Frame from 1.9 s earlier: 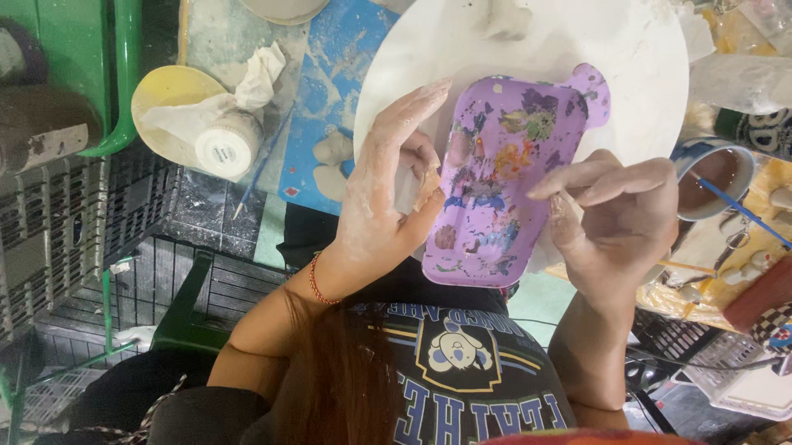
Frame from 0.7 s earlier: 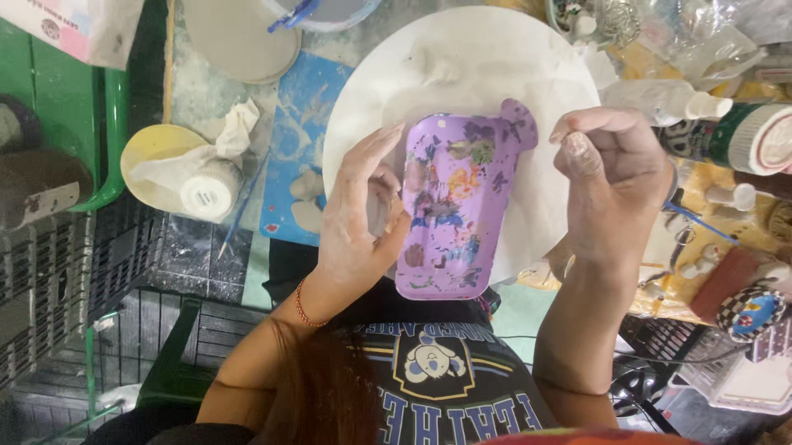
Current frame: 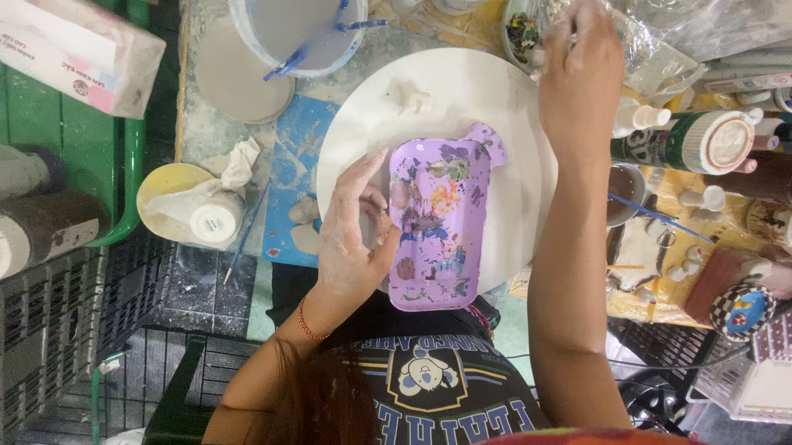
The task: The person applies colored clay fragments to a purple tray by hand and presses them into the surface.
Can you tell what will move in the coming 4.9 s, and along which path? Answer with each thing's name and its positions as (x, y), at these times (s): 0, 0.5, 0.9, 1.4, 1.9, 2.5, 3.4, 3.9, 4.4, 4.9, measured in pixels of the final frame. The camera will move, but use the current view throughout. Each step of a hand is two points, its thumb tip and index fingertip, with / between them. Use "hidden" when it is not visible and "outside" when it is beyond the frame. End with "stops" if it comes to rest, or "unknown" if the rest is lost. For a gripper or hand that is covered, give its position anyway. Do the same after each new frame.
left hand: (388, 221)/(376, 155) (391, 217)/(377, 151) (393, 216)/(378, 150) (393, 205)/(378, 153) (393, 205)/(381, 152) (394, 209)/(379, 151) stops

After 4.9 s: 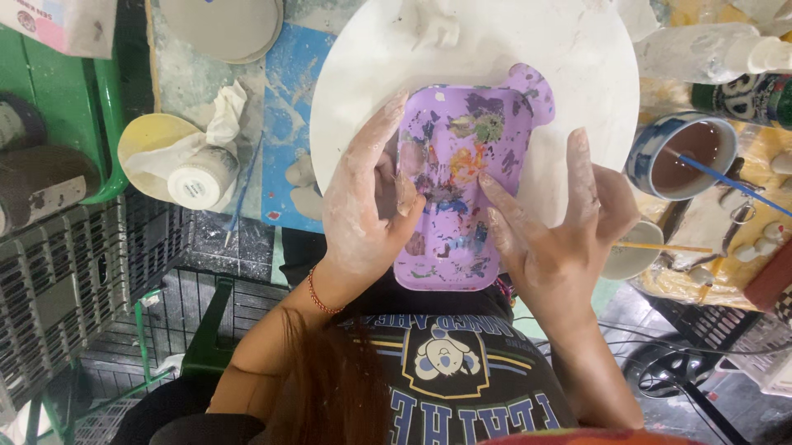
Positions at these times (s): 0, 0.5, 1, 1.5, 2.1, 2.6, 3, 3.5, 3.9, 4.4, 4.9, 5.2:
right hand: (495, 214)/(494, 190) (500, 206)/(493, 184) (497, 204)/(489, 175) (492, 197)/(484, 163) (495, 207)/(490, 179) (487, 189)/(487, 161) (491, 198)/(486, 171) (489, 190)/(484, 162) (481, 184)/(481, 150) (483, 190)/(487, 161) (487, 186)/(485, 151) (487, 174)/(488, 144)

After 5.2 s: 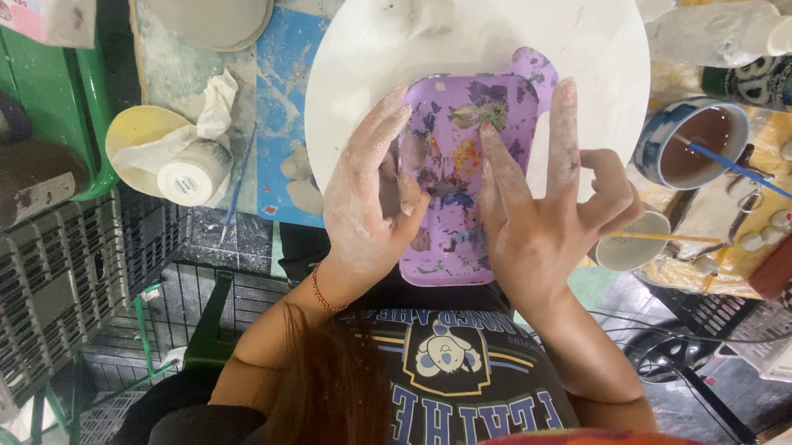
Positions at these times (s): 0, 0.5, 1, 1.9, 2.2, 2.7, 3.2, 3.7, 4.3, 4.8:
left hand: (413, 173)/(396, 112) (412, 176)/(395, 117) (413, 175)/(393, 115) (413, 172)/(398, 114) (411, 171)/(397, 116) (412, 171)/(396, 117) (416, 175)/(396, 118) (413, 171)/(394, 116) (415, 171)/(394, 115) (418, 166)/(374, 100)
right hand: (490, 167)/(491, 136) (506, 171)/(521, 192) (479, 173)/(502, 174) (476, 235)/(474, 205) (478, 234)/(472, 201) (480, 235)/(472, 203) (488, 205)/(514, 224) (471, 209)/(487, 192) (499, 194)/(493, 175) (529, 181)/(547, 138)

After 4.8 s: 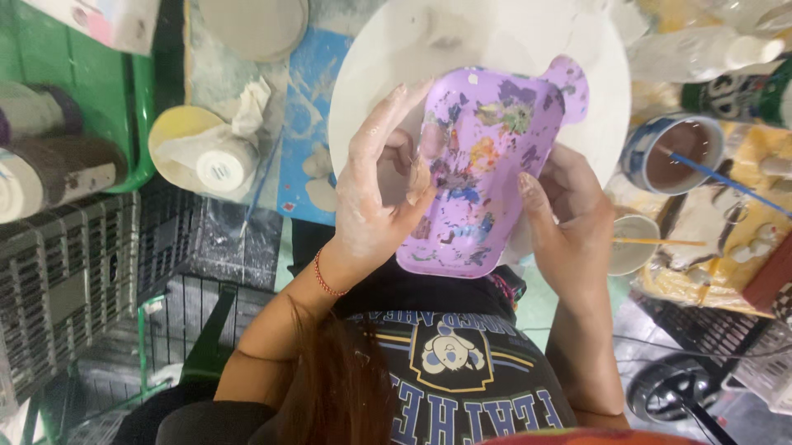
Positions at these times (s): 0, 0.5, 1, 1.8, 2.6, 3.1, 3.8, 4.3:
purple paint-stained tray: (476, 172) (658, 60) (536, 172) (517, 187) (519, 194) (516, 199) (512, 205) (511, 211)
left hand: (430, 162)/(396, 99) (462, 167)/(445, 84) (476, 191)/(481, 133) (457, 209)/(449, 154) (459, 215)/(456, 153) (455, 224)/(455, 167) (447, 226)/(448, 171) (448, 226)/(449, 176)
right hand: (528, 180)/(542, 142) (675, 124)/(713, 86) (599, 135)/(594, 101) (583, 152)/(577, 106) (582, 162)/(572, 126) (583, 155)/(565, 143) (576, 159)/(564, 136) (568, 160)/(567, 146)

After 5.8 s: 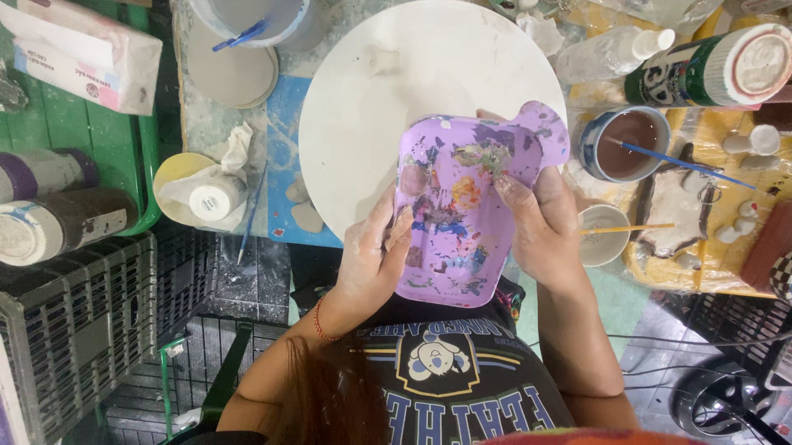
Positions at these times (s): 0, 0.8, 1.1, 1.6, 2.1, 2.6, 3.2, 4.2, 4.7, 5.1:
purple paint-stained tray: (460, 210) (465, 218) (464, 215) (455, 204) (455, 200) (454, 200) (451, 196) (442, 185) (432, 187) (431, 186)
left hand: (406, 226)/(400, 177) (414, 235)/(412, 188) (414, 232)/(410, 185) (406, 228)/(400, 175) (405, 223)/(399, 171) (406, 223)/(399, 171) (405, 218)/(398, 170) (394, 199)/(389, 158) (390, 188)/(385, 144) (387, 190)/(386, 148)
right hand: (506, 180)/(503, 139) (509, 180)/(516, 156) (498, 171)/(508, 153) (501, 184)/(527, 151) (474, 191)/(489, 203) (468, 198)/(480, 202) (468, 186)/(464, 182) (451, 228)/(456, 173) (437, 250)/(424, 182) (412, 266)/(407, 199)

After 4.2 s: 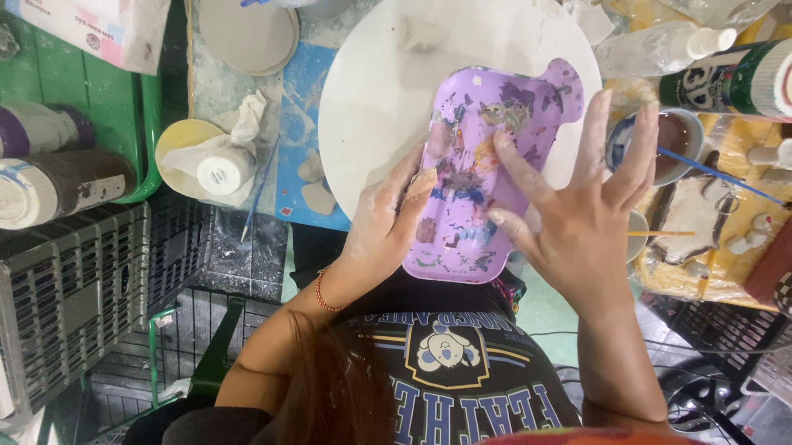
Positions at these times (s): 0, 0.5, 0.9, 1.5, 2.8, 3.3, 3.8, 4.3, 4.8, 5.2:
purple paint-stained tray: (478, 176) (472, 177) (468, 175) (465, 176) (473, 182) (465, 174) (459, 176) (448, 180) (444, 182) (440, 182)
left hand: (427, 186)/(423, 143) (428, 174)/(425, 127) (423, 176)/(423, 132) (418, 176)/(415, 130) (428, 185)/(426, 128) (423, 177)/(420, 111) (421, 159)/(450, 97) (416, 153)/(456, 97) (418, 157)/(461, 103) (420, 155)/(466, 104)
right hand: (483, 221)/(493, 164) (468, 243)/(461, 171) (440, 257)/(441, 187) (413, 259)/(429, 181) (449, 190)/(451, 133) (452, 267)/(441, 218) (443, 282)/(402, 236) (480, 255)/(442, 203) (487, 255)/(447, 206) (479, 258)/(436, 210)

